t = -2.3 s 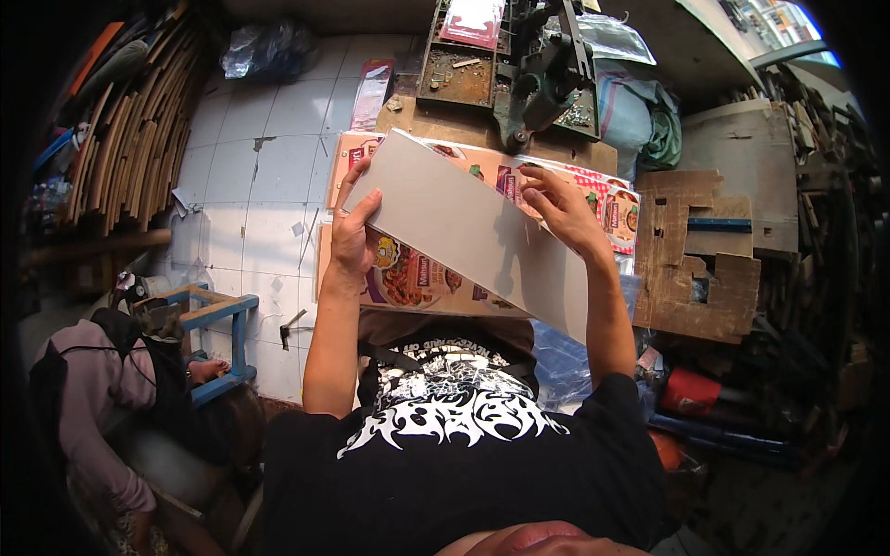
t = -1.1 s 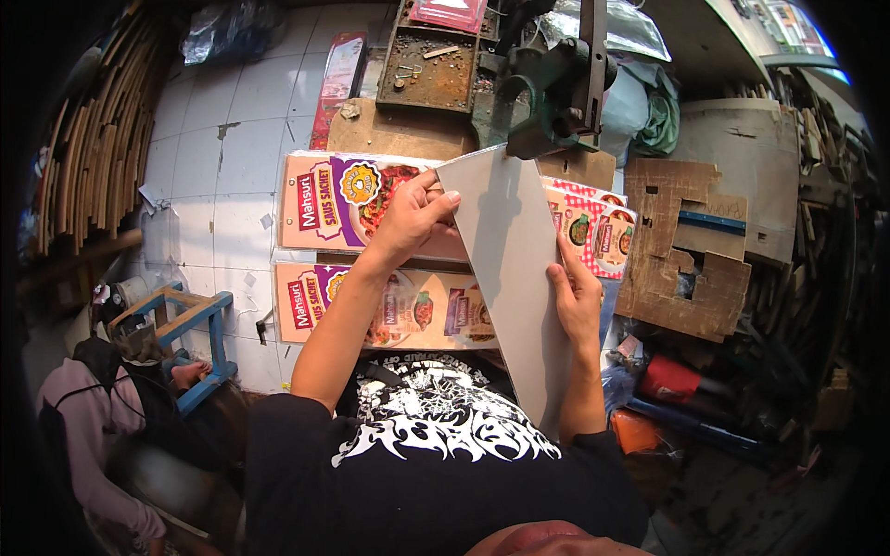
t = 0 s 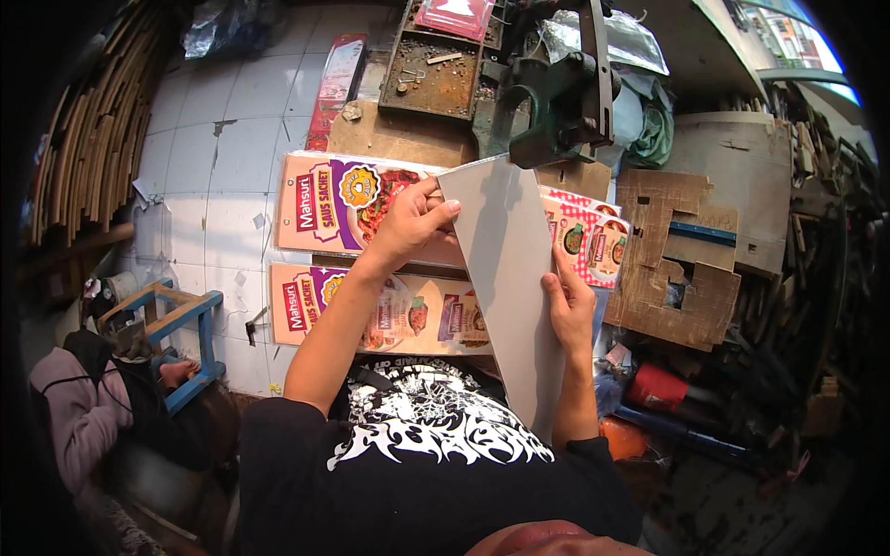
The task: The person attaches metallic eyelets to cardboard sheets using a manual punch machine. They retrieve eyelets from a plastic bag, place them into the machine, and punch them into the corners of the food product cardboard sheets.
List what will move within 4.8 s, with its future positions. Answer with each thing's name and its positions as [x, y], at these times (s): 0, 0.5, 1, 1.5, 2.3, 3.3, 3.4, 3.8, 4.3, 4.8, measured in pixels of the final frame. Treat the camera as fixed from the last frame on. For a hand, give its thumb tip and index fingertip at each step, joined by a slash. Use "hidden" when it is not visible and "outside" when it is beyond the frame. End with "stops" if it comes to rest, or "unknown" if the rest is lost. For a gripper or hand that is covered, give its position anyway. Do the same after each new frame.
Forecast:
printed Mahsuri cardboard sheet with grey back: [510, 281] [507, 279] [473, 292] [474, 288] [477, 289] [528, 281] stops
left hand: [457, 205]/[464, 190] [457, 207]/[462, 192] [428, 220]/[438, 213] [424, 225]/[433, 211] [426, 227]/[437, 213] [490, 199]/[498, 190] stops
right hand: [547, 275]/[558, 245] [542, 277]/[553, 248] [576, 168]/[578, 161] [557, 123]/[562, 123] [515, 164]/[518, 149] [555, 255]/[569, 225] stops

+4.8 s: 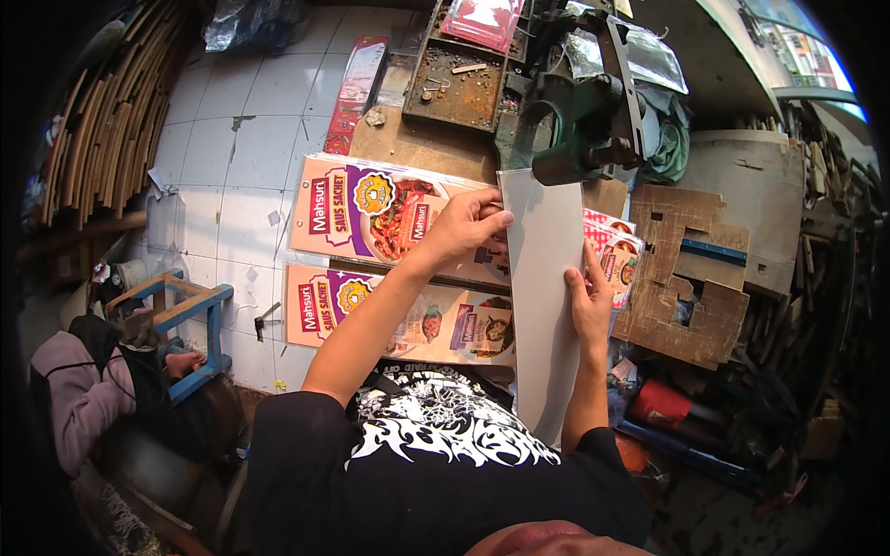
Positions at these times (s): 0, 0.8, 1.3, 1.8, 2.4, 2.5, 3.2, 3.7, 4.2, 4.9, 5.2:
printed Mahsuri cardboard sheet with grey back: [545, 295] [464, 348] [441, 400] [424, 351] [475, 235] stops
left hand: [511, 214]/[519, 209] [449, 240]/[467, 252] [415, 256]/[420, 282] [273, 260]/[280, 259] [217, 206]/[235, 184] [228, 215]/[236, 193] [327, 248]/[290, 207] [338, 250]/[310, 212] [403, 251]/[399, 224] [376, 267]/[372, 242] [286, 287]/[278, 269]
right hand: [569, 271]/[583, 244] [478, 429]/[478, 386] [615, 374]/[621, 351] [596, 404]/[587, 375] [657, 303]/[649, 287] [647, 305]/[649, 289] [575, 312]/[609, 268] [598, 257]/[620, 223] [575, 128]/[575, 117] [608, 114]/[607, 111] [657, 259]/[648, 253]

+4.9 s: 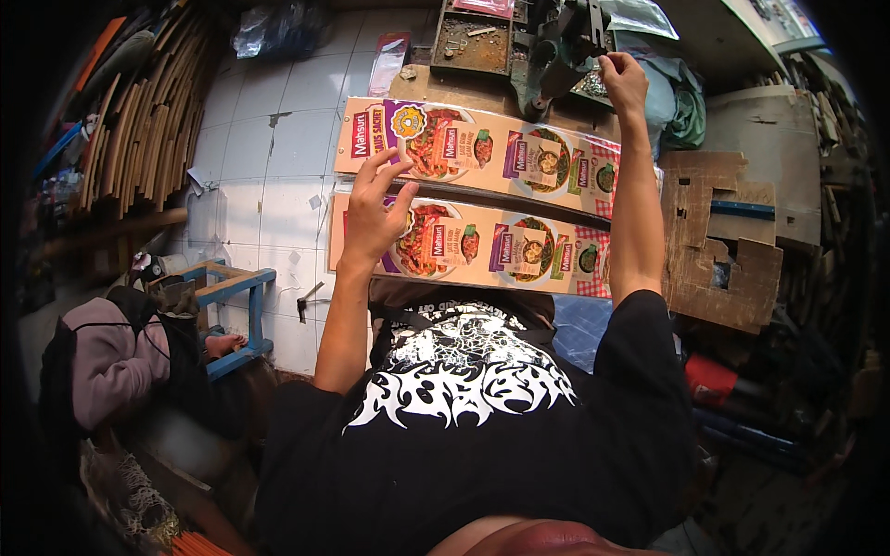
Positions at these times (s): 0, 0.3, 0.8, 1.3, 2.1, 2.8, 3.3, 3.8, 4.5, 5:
left hand: [412, 187]/[409, 165] [329, 221]/[322, 206] [334, 231]/[328, 222] [340, 225]/[332, 220] [335, 217]/[330, 220] [330, 213]/[322, 222] [340, 219]/[326, 220] stops
right hand: [605, 59]/[606, 58] [677, 184]/[668, 181] [644, 257]/[637, 257] [645, 261]/[641, 266] [650, 260]/[644, 264] [651, 260]/[644, 263] [606, 173]/[604, 171] [576, 104]/[566, 105] [552, 103]/[551, 100] [554, 108]/[554, 98]

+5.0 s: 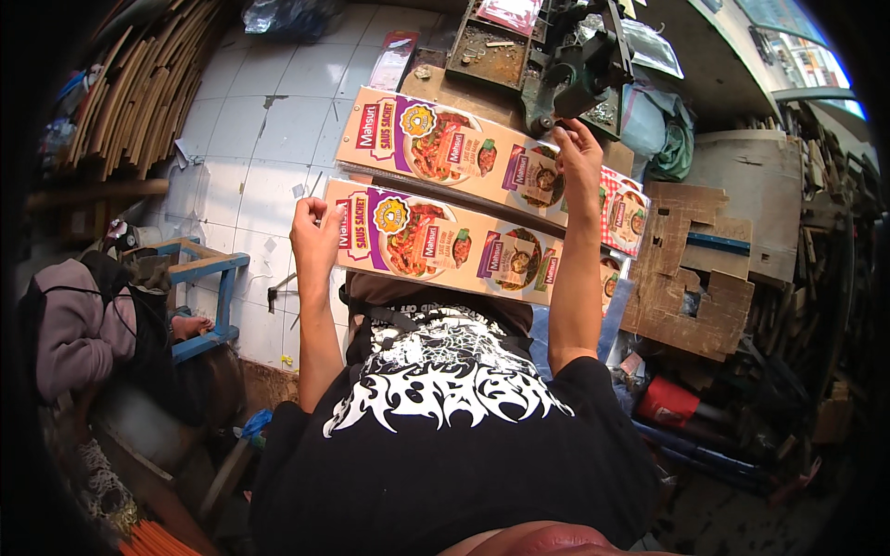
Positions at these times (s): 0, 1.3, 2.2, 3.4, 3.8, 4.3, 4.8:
printed Mahsuri cardboard sheet with grey back: [477, 250] [498, 239] [545, 241] [551, 236] [549, 241] [470, 251] [472, 245]
left hand: [337, 208]/[323, 209] [274, 221]/[300, 152] [518, 154]/[517, 142] [515, 158]/[518, 151] [512, 159]/[515, 155] [413, 189]/[424, 177] [406, 186]/[420, 177]
right hand: [556, 129]/[557, 119] [698, 388]/[714, 363] [581, 273]/[595, 245] [582, 267]/[594, 244] [582, 268]/[588, 248] [595, 121]/[597, 116] [571, 120]/[571, 114]

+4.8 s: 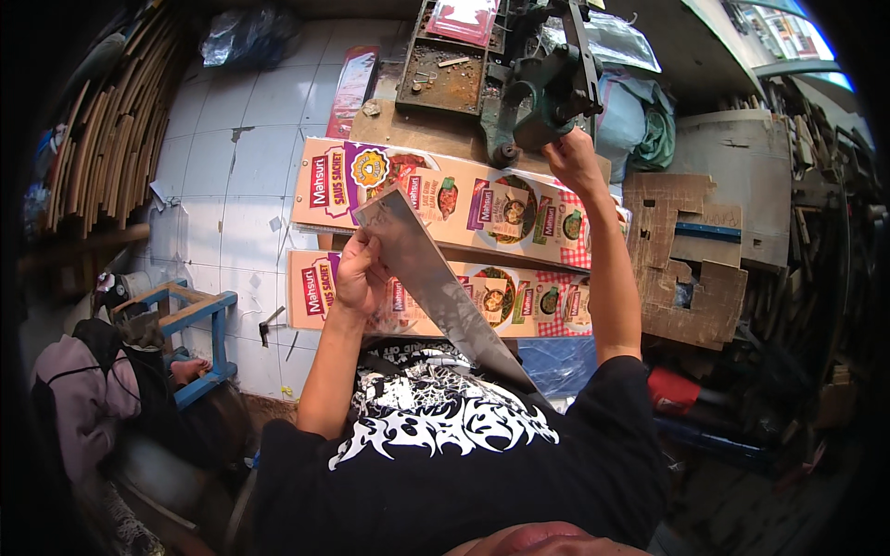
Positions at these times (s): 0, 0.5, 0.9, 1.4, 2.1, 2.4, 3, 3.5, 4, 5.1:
printed Mahsuri cardboard sheet with grey back: [445, 292] [464, 287] [502, 270] [535, 269] [540, 259] [540, 261] [542, 270] [496, 349] [461, 321] [463, 196]
printed Mahsuri cardboard sheet with grey back: [473, 295] [473, 295] [473, 295] [473, 295] [473, 295] [473, 295] [473, 295] [473, 295] [473, 295] [449, 303]
left hand: [370, 238]/[384, 225] [382, 236]/[392, 219] [447, 203]/[450, 189] [502, 184]/[506, 176] [502, 181]/[512, 182] [501, 182]/[511, 182] [497, 186]/[507, 186] [433, 213]/[436, 235] [351, 231]/[355, 251] [296, 273]/[282, 258]
right hand: [543, 138]/[543, 131] [517, 153]/[519, 145] [564, 260]/[555, 240] [564, 286]/[576, 266] [569, 276]/[581, 253] [567, 278]/[579, 255] [570, 284]/[581, 265] [537, 391]/[547, 368] [628, 367]/[606, 357] [587, 308]/[601, 300]

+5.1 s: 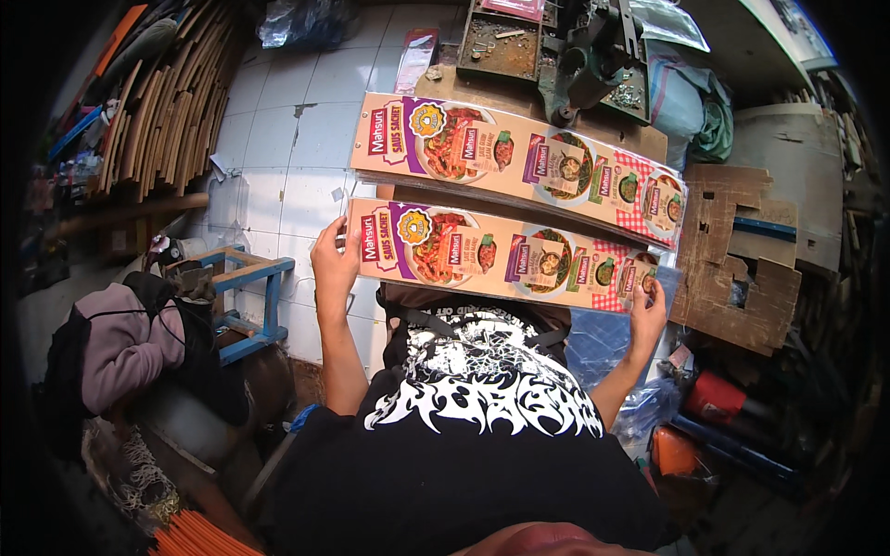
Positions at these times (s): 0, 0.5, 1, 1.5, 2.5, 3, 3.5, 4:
left hand: [354, 229]/[341, 214] [354, 222]/[344, 210] [355, 224]/[347, 217] [357, 221]/[349, 214] [361, 220]/[353, 213] [359, 213]/[351, 214] [355, 203]/[345, 217] [347, 207]/[346, 200]
right hand: [642, 286]/[656, 280] [656, 277]/[669, 273] [608, 96]/[608, 87] [609, 77]/[606, 74] [577, 119]/[577, 109] [654, 279]/[667, 279] stops

